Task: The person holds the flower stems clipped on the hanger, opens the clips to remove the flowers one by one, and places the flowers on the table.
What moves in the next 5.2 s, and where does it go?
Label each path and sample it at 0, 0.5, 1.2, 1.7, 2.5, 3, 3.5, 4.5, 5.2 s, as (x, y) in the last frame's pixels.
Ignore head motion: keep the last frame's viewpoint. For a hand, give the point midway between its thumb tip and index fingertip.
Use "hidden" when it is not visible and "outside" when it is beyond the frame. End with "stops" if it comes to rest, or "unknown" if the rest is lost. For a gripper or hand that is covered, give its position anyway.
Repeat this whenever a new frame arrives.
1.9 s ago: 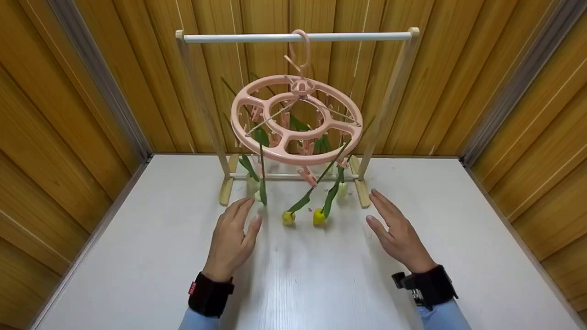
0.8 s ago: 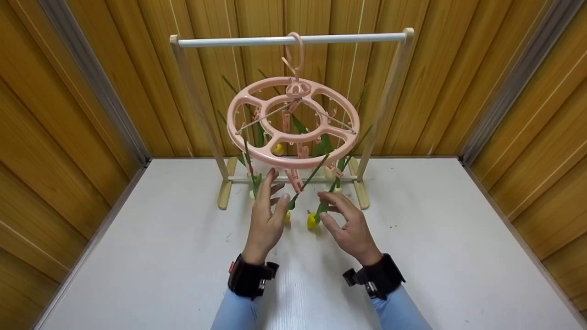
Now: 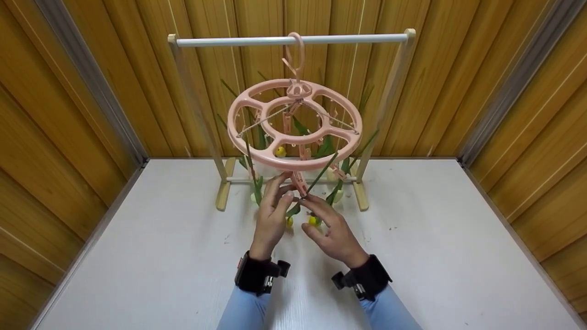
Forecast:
pale yellow tulip: (304, 197) (312, 198) (315, 197) (314, 197) (315, 198) (317, 197) stops
right hand: (305, 215) (311, 214) (318, 211) (315, 214) (317, 215) stops

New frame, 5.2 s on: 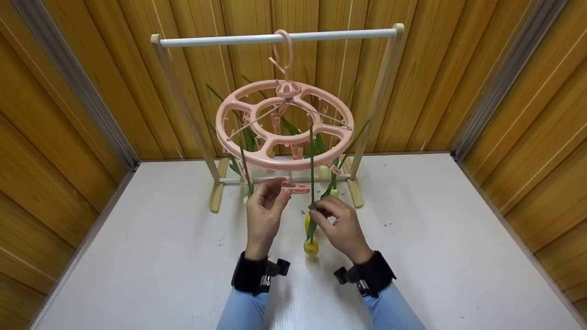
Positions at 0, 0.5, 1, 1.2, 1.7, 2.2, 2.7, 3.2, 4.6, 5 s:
pale yellow tulip: (313, 198) (317, 197) (326, 195) (330, 193) (343, 193) (361, 193) (376, 195) (387, 197) (393, 215) (396, 217)
left hand: (292, 188) (284, 182) (277, 181) (276, 180) (273, 187) (273, 194) (286, 197) (302, 205) (339, 229) (341, 232)
right hand: (315, 214) (320, 213) (329, 211) (334, 210) (345, 208) (361, 206) (377, 207) (389, 205) (401, 217) (404, 224)

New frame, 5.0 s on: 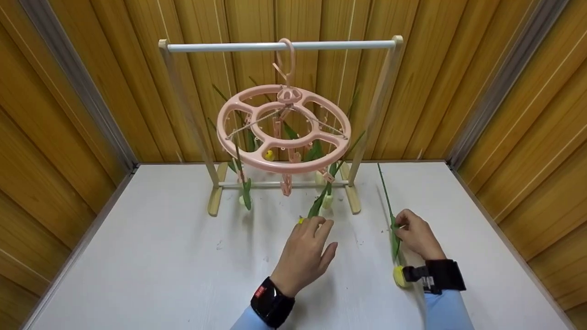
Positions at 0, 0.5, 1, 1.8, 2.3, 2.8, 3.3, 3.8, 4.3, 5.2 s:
left hand: (339, 236) (343, 243) (343, 247) (341, 245) (336, 238) (332, 224) (328, 211) (326, 204) (323, 203) (317, 198)
right hand: (400, 230) (396, 235) (395, 237) (398, 236) (397, 229) (383, 220) (360, 217) (340, 209) (330, 202) (327, 210)

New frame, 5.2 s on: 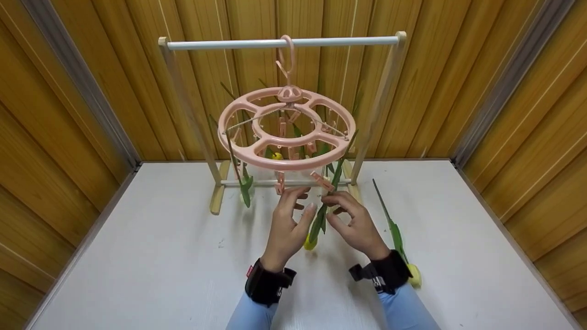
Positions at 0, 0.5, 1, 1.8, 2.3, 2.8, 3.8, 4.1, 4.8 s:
bright yellow tulip: (329, 194) (324, 198) (320, 201) (318, 203) (318, 204) stops
left hand: (318, 197) (307, 189) (304, 188) (302, 191) (301, 190) (303, 192) stops
right hand: (328, 209) (326, 215) (323, 219) (322, 215) (322, 221) stops

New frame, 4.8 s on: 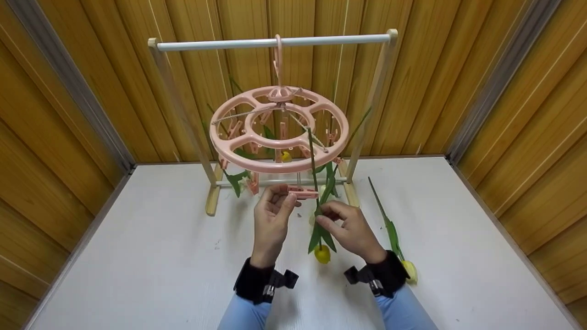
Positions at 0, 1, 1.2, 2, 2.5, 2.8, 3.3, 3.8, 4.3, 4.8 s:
bright yellow tulip: (317, 203) (331, 201) (336, 200) (352, 195) (371, 193) (379, 193) (377, 201) (379, 205) (381, 206) (378, 209)
left hand: (298, 194) (297, 191) (295, 189) (294, 190) (295, 195) (298, 202) (298, 212) (305, 216) (311, 220) (314, 222)
right hand: (321, 220) (334, 216) (338, 216) (354, 213) (372, 212) (379, 210) (379, 217) (385, 215) (388, 217) (387, 222)

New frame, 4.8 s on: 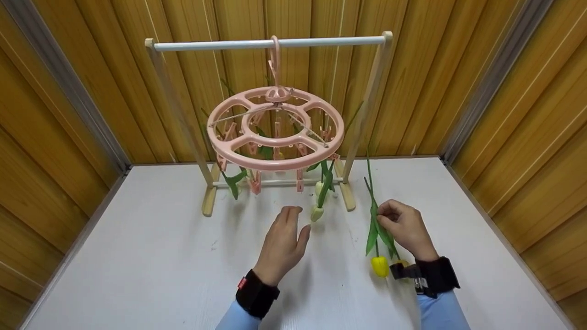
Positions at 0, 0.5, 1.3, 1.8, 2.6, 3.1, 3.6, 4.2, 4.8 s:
bright yellow tulip: (374, 207) (373, 208) (369, 217) (367, 223) (365, 229) stops
left hand: (312, 220) (315, 226) (317, 229) (319, 232) (320, 242) (320, 243) (317, 237) (305, 221) (274, 204)
right hand: (383, 219) (381, 221) (379, 230) (376, 235) (372, 238) (369, 238) (370, 236) (366, 230) (360, 225)

